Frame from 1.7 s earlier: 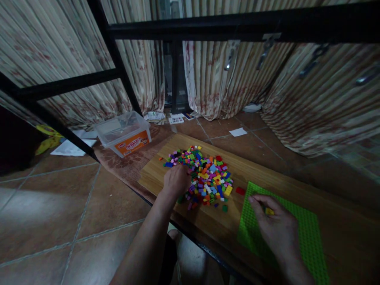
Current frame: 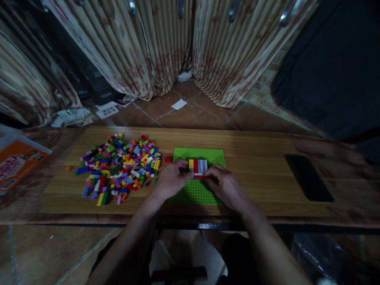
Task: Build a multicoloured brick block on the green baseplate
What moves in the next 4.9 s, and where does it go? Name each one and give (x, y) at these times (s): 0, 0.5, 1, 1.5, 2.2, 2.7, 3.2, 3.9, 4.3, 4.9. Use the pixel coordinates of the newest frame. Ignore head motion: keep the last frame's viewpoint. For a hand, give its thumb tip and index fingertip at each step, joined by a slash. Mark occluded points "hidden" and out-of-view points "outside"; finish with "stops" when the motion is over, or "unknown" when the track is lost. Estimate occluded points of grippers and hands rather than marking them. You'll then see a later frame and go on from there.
left hand: (192, 174)/(191, 167) (194, 174)/(190, 166) (193, 175)/(189, 166) (193, 176)/(188, 167) (155, 155)/(157, 149) (127, 153)/(130, 149) (169, 163)/(173, 159) (197, 174)/(196, 161) stops
right hand: (207, 178)/(204, 179) (204, 178)/(203, 180) (213, 170)/(213, 171) (204, 177)/(208, 180) (177, 169)/(182, 169) (154, 187)/(152, 186) (205, 168)/(201, 165) (208, 173)/(207, 174) (205, 173)/(205, 174) (204, 173)/(206, 173)

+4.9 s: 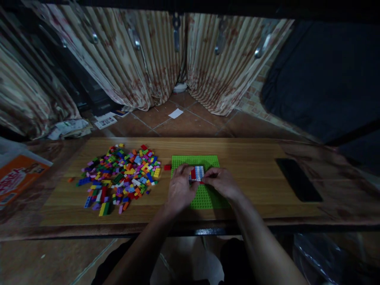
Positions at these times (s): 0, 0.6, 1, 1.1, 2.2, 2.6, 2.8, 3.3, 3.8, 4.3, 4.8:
dark blue brick: (84, 181) (84, 181) (84, 181) (84, 181) (84, 181) (81, 181) (79, 181) (75, 181) (171, 177) (197, 163) (195, 167)
left hand: (196, 181)/(195, 168) (183, 179)/(187, 164) (186, 178)/(188, 165) (187, 179)/(190, 166) (142, 169)/(145, 160) (82, 179)/(85, 171) (80, 189)/(83, 179) (78, 184)/(81, 178) (169, 182)/(176, 175) (183, 171)/(186, 163) (187, 169)/(190, 161)
right hand: (203, 179)/(204, 179) (203, 185)/(202, 161) (202, 184)/(198, 163) (204, 184)/(199, 164) (182, 186)/(188, 165) (185, 172)/(192, 160) (178, 170)/(185, 161) (177, 170)/(183, 163) (173, 181)/(165, 173) (200, 166)/(195, 161) (201, 169)/(194, 164)

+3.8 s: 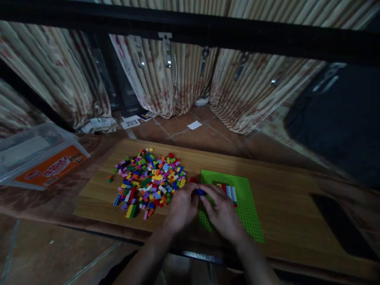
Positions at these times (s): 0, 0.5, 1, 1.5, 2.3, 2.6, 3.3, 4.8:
dark blue brick: (200, 192) (226, 182) (223, 186) stops
long yellow brick: (182, 183) (182, 183) (182, 183) (182, 183) (182, 183) (182, 183) (182, 183) (211, 183)
left hand: (197, 197)/(204, 190) (210, 188)/(213, 179) (215, 186)/(218, 178) (216, 186)/(220, 179) (220, 185)/(224, 184) (219, 186)/(224, 185) (219, 187)/(224, 187) (210, 187)/(211, 183)
right hand: (203, 197)/(196, 186) (230, 187)/(224, 180) (229, 189)/(222, 182) (229, 184)/(223, 183) (227, 184)/(223, 184) (226, 184)/(222, 184) (226, 187)/(222, 185) (244, 181)/(238, 179)

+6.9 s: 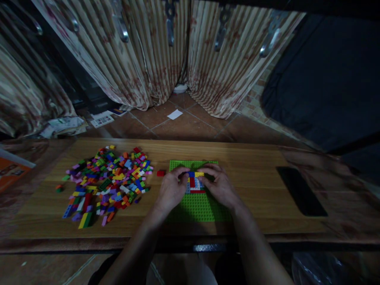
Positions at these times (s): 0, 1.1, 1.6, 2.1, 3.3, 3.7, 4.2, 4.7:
dark green brick: hidden hidden hidden hidden (144, 174) (179, 186) (194, 183) (206, 178)
left hand: (187, 175)/(191, 171) (195, 173)/(198, 174) (180, 173)/(182, 167) (130, 170)/(136, 164) (145, 175)/(150, 167) (182, 184)/(184, 178) (194, 185)/(194, 179) (193, 181)/(194, 177)
right hand: (199, 177)/(197, 172) (200, 179)/(198, 174) (202, 168)/(204, 163) (194, 171)/(196, 167) (207, 164)/(207, 160) (185, 190)/(185, 175) (194, 187)/(191, 180) (206, 186)/(204, 174)

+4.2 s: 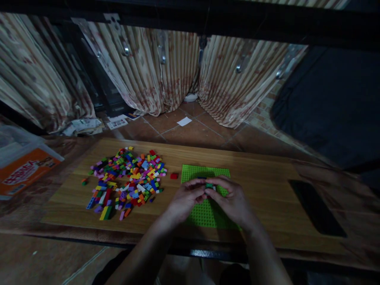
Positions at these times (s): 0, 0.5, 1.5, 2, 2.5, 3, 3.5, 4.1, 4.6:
dark green brick: (209, 186) (220, 183) (215, 188) stops
short yellow brick: (104, 213) (104, 213) (104, 213) (104, 213) (104, 213) (104, 213) (104, 213) (104, 213) (154, 174)
left hand: (209, 188)/(207, 183) (207, 185)/(207, 182) (208, 192)/(211, 195) (198, 182)/(201, 182) (196, 183)/(200, 184) (177, 175)/(182, 175) (145, 160)/(154, 159) (44, 164)/(56, 165) (136, 170)/(142, 177)
right hand: (208, 191)/(205, 183) (219, 191)/(217, 179) (220, 186)/(218, 178) (214, 184)/(216, 179) (213, 184)/(214, 182) (231, 174)/(230, 179) (171, 198)/(171, 193) (100, 227)/(90, 215) (148, 182)/(156, 165)

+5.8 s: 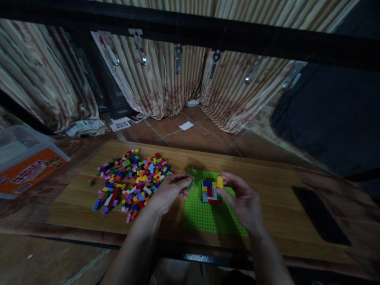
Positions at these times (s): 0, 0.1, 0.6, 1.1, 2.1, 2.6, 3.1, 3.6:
short yellow brick: (220, 182) (225, 181) (215, 191) stops
dark green brick: (191, 184) (188, 183) hidden hidden hidden (197, 188) (202, 188) (204, 188)
left hand: (194, 180)/(193, 180) (191, 179)/(193, 178) (201, 186)/(199, 194) (210, 195)/(213, 198) (211, 197)/(212, 195) (202, 193)/(207, 183) (203, 192)/(208, 187) (207, 191)/(210, 183)
right hand: (217, 191)/(220, 176) (220, 189)/(224, 176) (212, 196)/(212, 187) (219, 191)/(219, 183) (216, 189)/(218, 181) (224, 182)/(224, 178) (227, 182)/(225, 179) (225, 183)/(222, 181)

